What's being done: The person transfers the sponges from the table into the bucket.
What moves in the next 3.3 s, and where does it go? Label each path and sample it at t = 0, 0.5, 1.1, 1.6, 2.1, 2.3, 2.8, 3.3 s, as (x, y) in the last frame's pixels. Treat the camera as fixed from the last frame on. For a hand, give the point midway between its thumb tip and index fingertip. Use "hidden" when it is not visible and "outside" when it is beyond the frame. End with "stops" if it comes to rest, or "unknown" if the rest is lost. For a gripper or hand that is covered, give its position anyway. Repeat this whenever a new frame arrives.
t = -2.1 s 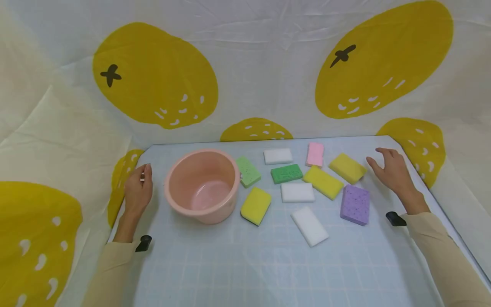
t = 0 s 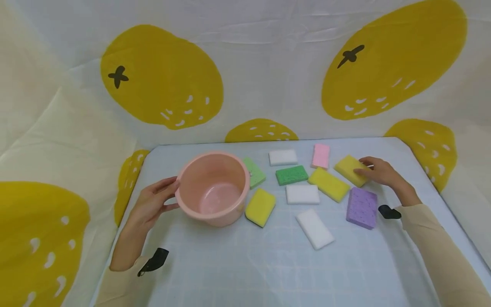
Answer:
plain yellow sponge: (353, 171) (354, 170) (356, 164) (341, 152) (320, 143) (310, 142) (287, 138) (265, 140)
right hand: (360, 166) (363, 167) (366, 160) (351, 148) (329, 139) (319, 137) (296, 133) (274, 136)

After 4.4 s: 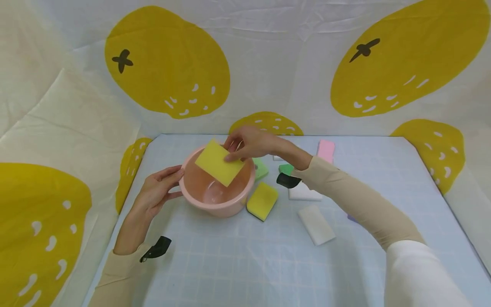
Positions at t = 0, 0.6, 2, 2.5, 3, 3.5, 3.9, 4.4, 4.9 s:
plain yellow sponge: (219, 163) (213, 186) (226, 193) stops
light green sponge: (260, 169) (260, 169) (260, 169) (260, 169) (260, 169) (260, 169) (260, 169) (260, 169) (266, 160)
right hand: (224, 156) (214, 179) (218, 179) (222, 159) (239, 145) (250, 145) (252, 149) (255, 158) (257, 162)

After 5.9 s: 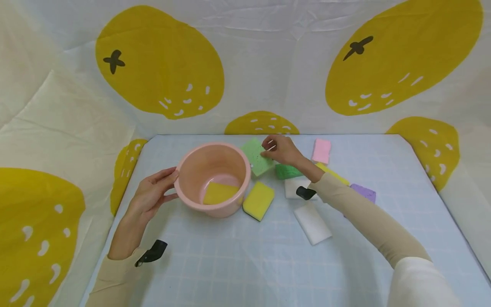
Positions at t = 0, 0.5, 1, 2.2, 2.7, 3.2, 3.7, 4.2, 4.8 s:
light green sponge: (257, 158) (260, 147) (259, 135) (217, 167) (211, 181) (212, 189) (214, 192) stops
right hand: (262, 151) (267, 142) (268, 129) (221, 158) (213, 171) (212, 182) (213, 187) (212, 183) (212, 173)

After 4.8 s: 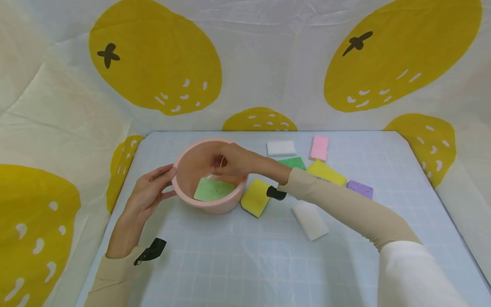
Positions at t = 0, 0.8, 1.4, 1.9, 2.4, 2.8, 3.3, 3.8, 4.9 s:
yellow sponge with dark scouring pad: (256, 198) (256, 198) (256, 198) (256, 198) (256, 198) (258, 197) (264, 202) (268, 204) (248, 194)
right hand: (209, 170) (232, 155) (254, 158) (255, 175) (255, 187) (258, 189) (263, 196) (269, 196) (260, 187)

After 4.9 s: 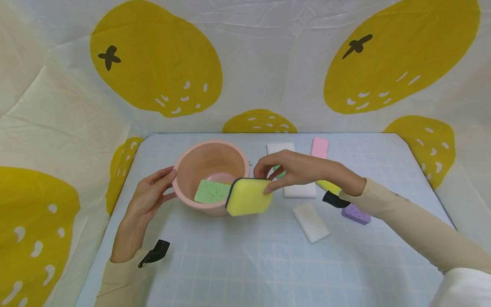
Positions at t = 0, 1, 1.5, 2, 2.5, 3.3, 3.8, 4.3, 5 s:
yellow sponge with dark scouring pad: (249, 196) (226, 166) (215, 164) (212, 167) (213, 169) (217, 172) stops
right hand: (261, 189) (239, 163) (225, 161) (217, 164) (214, 165) (218, 167) (213, 162) (227, 155) (257, 147)

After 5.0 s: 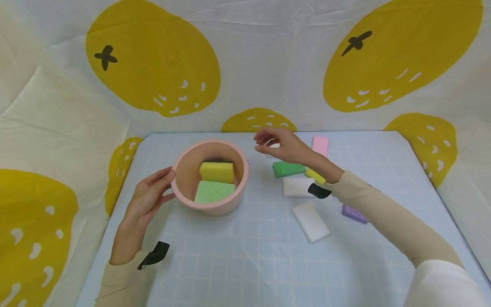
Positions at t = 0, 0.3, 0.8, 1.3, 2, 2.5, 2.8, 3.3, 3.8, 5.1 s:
dark green sponge: (288, 169) (288, 169) (288, 169) (288, 169) (288, 166) (293, 168) (289, 164) (287, 159) (277, 152) (227, 155)
right hand: (255, 147) (264, 148) (276, 152) (285, 158) (288, 166) (292, 165) (291, 163) (290, 156) (286, 147) (238, 150)

